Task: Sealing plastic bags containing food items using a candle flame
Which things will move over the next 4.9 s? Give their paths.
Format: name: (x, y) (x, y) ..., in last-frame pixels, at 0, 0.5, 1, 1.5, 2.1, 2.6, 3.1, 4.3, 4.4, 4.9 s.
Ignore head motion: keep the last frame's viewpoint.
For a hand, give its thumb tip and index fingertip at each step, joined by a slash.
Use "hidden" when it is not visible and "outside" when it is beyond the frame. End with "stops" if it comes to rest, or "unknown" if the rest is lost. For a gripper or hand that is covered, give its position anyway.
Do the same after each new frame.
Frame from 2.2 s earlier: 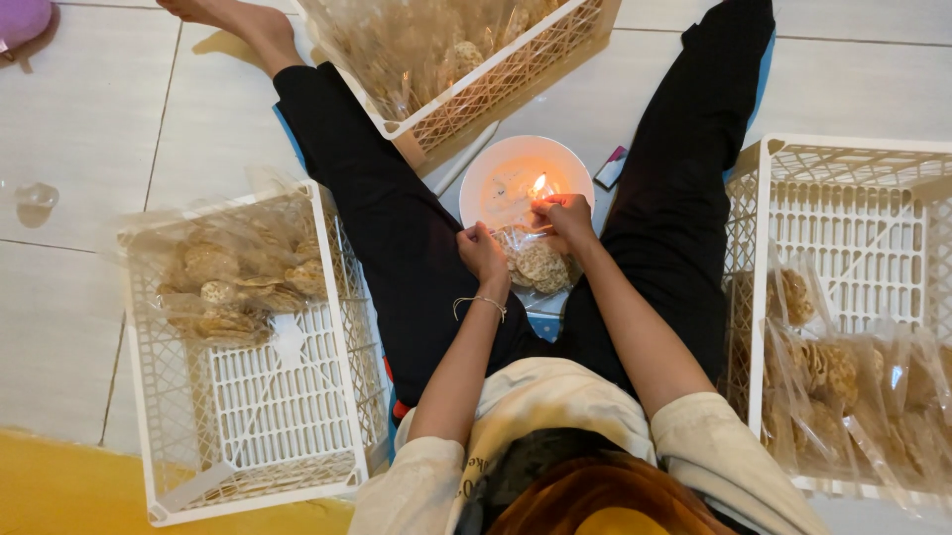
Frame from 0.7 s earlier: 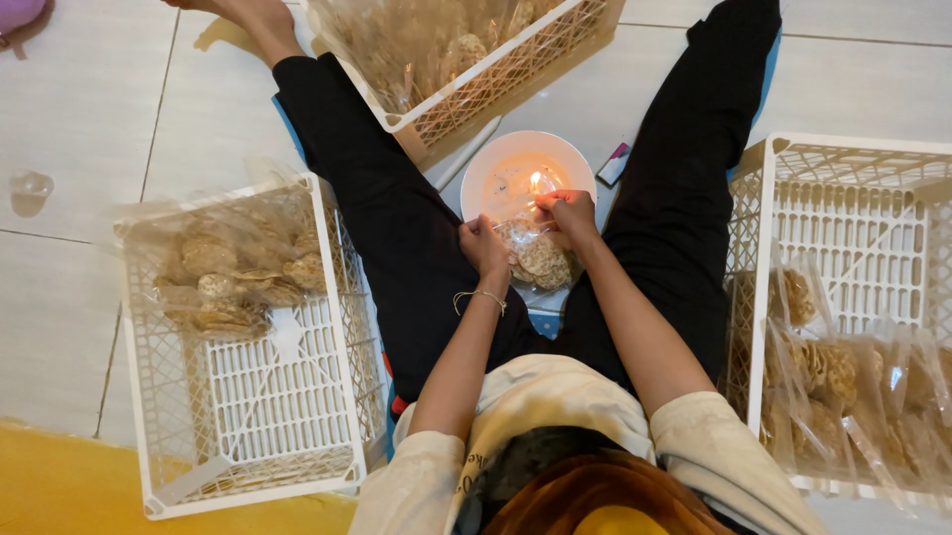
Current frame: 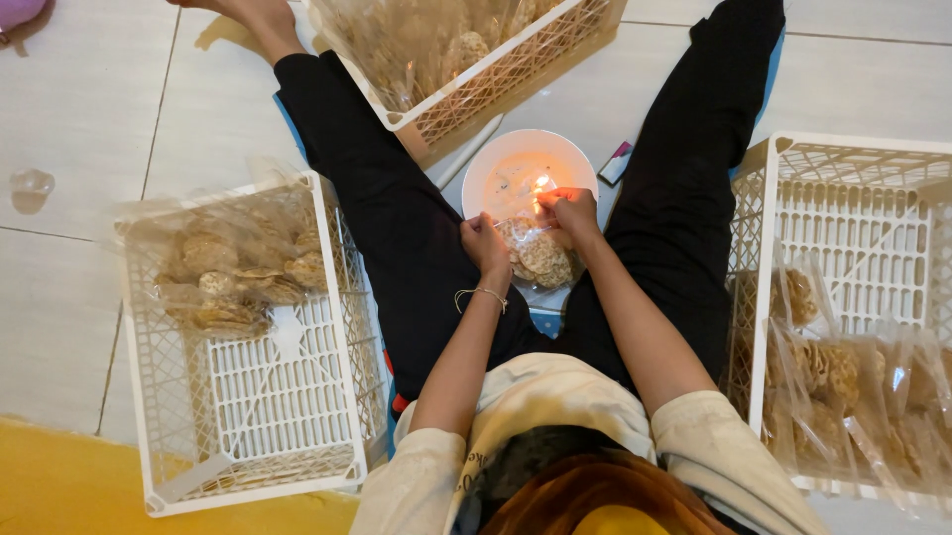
right hand: (539, 195)/(539, 199) (542, 193)/(541, 198) (547, 195)/(542, 202) (549, 194)/(545, 201) (553, 194)/(549, 202) (550, 196)/(546, 202) (551, 198)/(547, 205) (558, 213)/(555, 212) (557, 209)/(557, 208) (565, 205)/(565, 206)

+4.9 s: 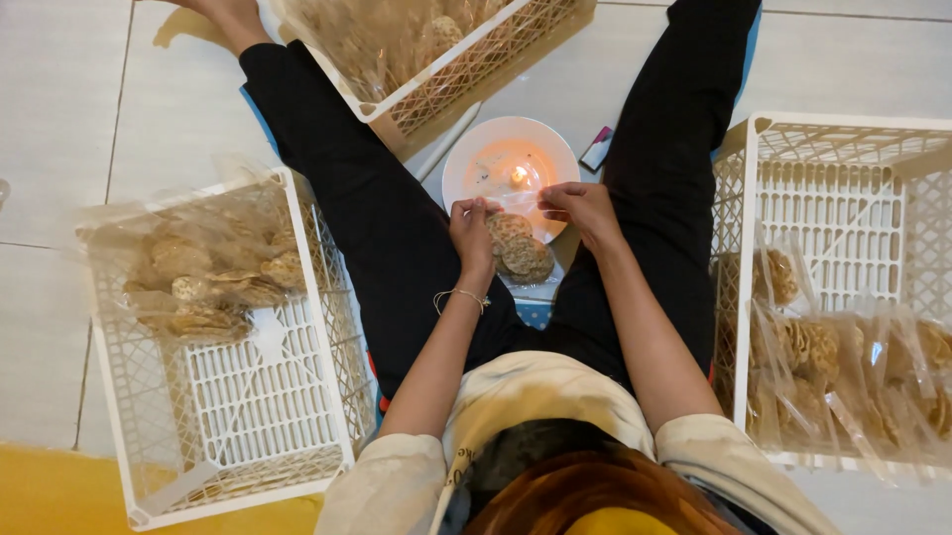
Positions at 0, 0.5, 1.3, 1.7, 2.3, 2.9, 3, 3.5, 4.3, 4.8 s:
right hand: (543, 191)/(544, 193) (537, 198)/(542, 196) (542, 199)/(552, 168) (544, 201)/(551, 173) (544, 194)/(544, 194) (540, 190)/(539, 200) (538, 191)/(538, 200) (531, 190)/(529, 197) stops

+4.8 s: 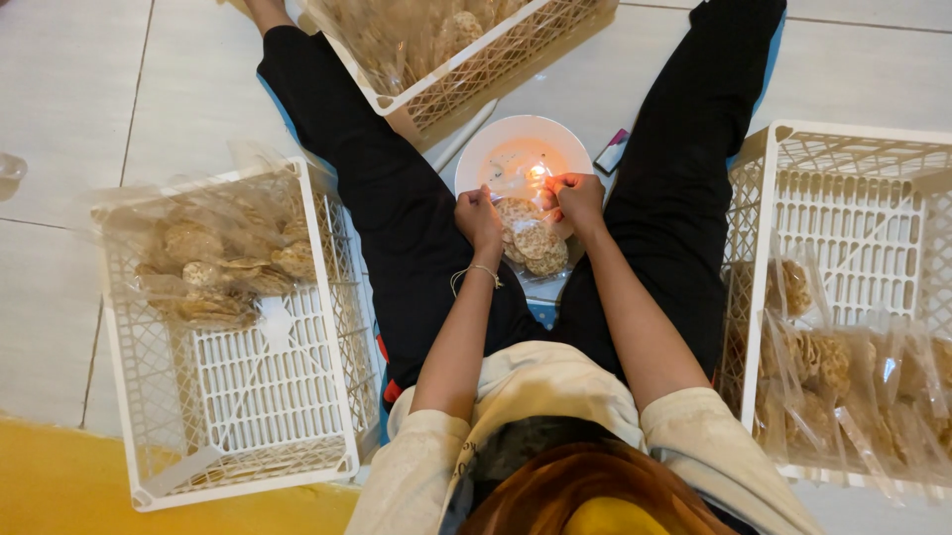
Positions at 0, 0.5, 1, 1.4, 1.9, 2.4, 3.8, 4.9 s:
left hand: (484, 186)/(484, 192) (491, 183)/(491, 189) (498, 180)/(497, 187) (496, 186)/(497, 191) (508, 189)/(511, 198) (517, 190)/(520, 198) (530, 192)/(528, 199) (526, 194)/(522, 199)
right hand: (547, 181)/(543, 188) (552, 180)/(548, 187) (558, 179)/(555, 185) (558, 183)/(557, 192) (571, 190)/(572, 190) (571, 208)/(576, 174) (552, 211)/(554, 202) (566, 193)/(565, 185)

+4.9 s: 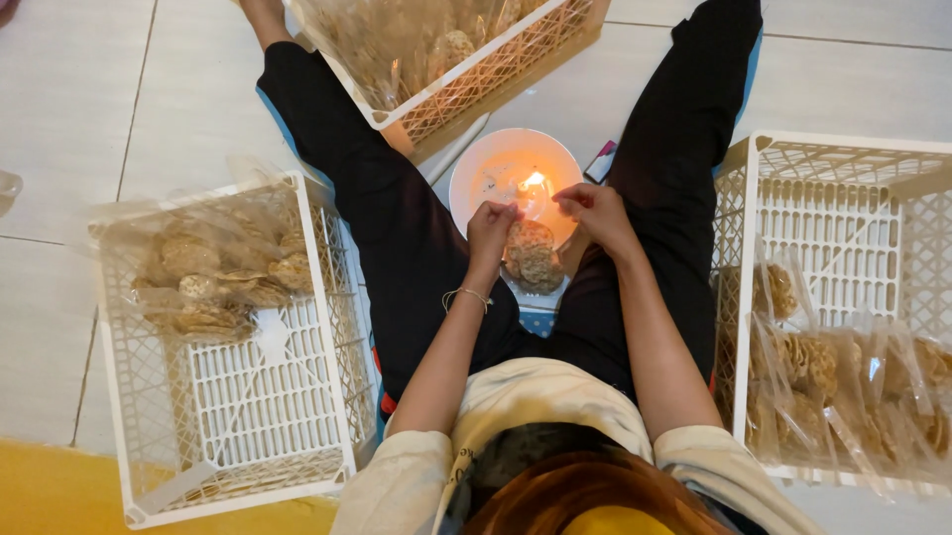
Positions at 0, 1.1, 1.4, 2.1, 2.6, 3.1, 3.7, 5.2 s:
left hand: (517, 205)/(513, 209) (493, 198)/(489, 203) (492, 195)/(488, 200) (490, 192)/(487, 197) (494, 192)/(490, 198) (499, 190)/(495, 195) (502, 194)/(501, 201) (530, 207)/(526, 214)
right hand: (555, 203)/(555, 195) (546, 196)/(545, 198) (546, 193)/(543, 196) (545, 192)/(540, 194) (549, 190)/(545, 194) (554, 191)/(549, 194) (557, 196)/(556, 200) (555, 225)/(555, 193)

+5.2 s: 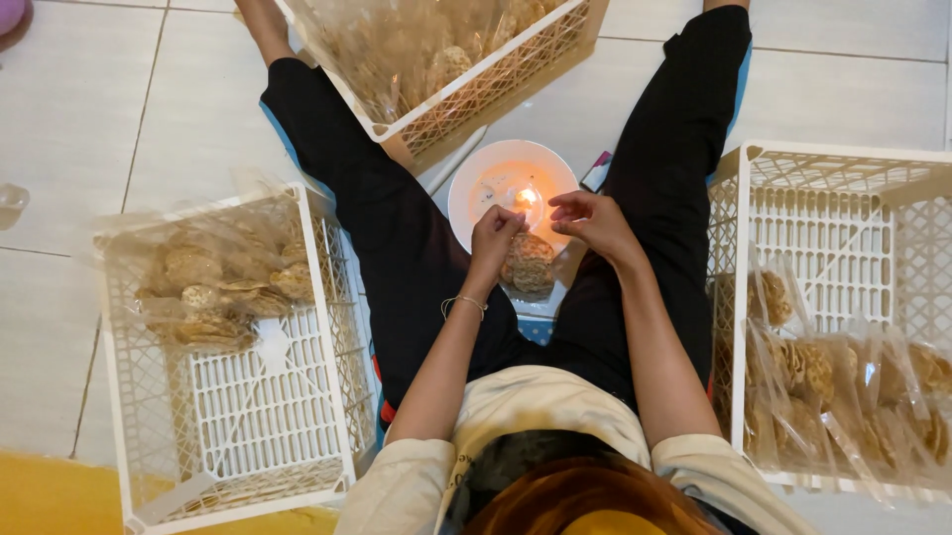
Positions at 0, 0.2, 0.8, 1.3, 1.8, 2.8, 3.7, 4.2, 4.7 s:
left hand: (525, 213)/(521, 220) (527, 214)/(523, 219) (533, 215)/(528, 219) (531, 220)/(527, 219) (508, 213)/(506, 217) (498, 204)/(497, 211) (500, 199)/(499, 208) stops
right hand: (549, 230)/(550, 200) (550, 229)/(549, 204) (541, 224)/(543, 214) (540, 224)/(540, 216) (550, 219)/(551, 213) (553, 206)/(552, 195) stops

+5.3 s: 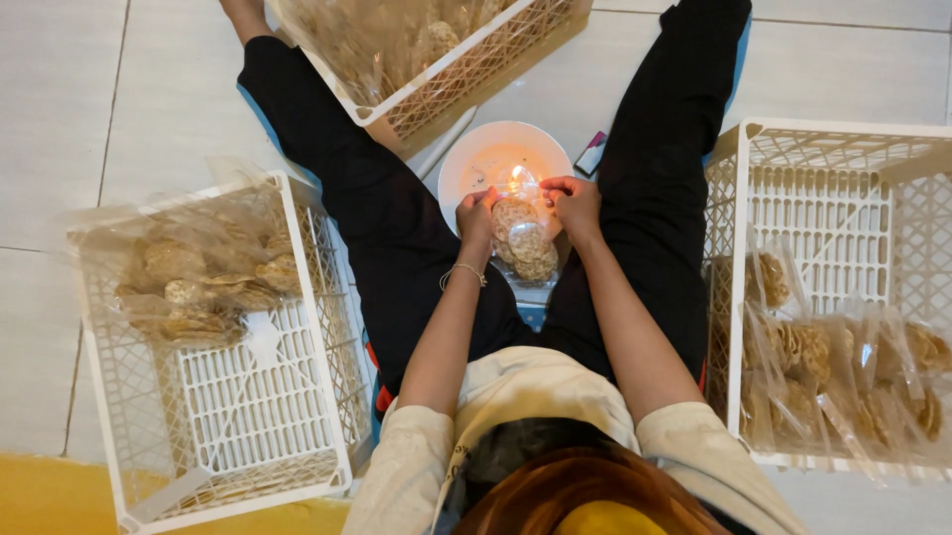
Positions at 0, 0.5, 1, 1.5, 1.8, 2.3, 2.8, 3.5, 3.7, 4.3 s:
clear plastic bag of round crackers: (524, 238) (522, 237) (524, 238) (527, 244) (525, 251) stops
left hand: (496, 186)/(494, 193) (494, 186)/(493, 194) (499, 185)/(497, 193) (505, 188)/(504, 194) (513, 196)/(511, 202) (519, 201)/(517, 207) (530, 208)/(526, 211) (531, 209)/(527, 210) (530, 211)/(525, 206) (519, 204)/(519, 204)
right hand: (550, 191)/(543, 182) (546, 190)/(538, 181) (552, 191)/(544, 183) (557, 198)/(553, 182) (550, 196)/(548, 189) (539, 213)/(539, 198) (527, 215)/(532, 206) (534, 211)/(534, 206) stops

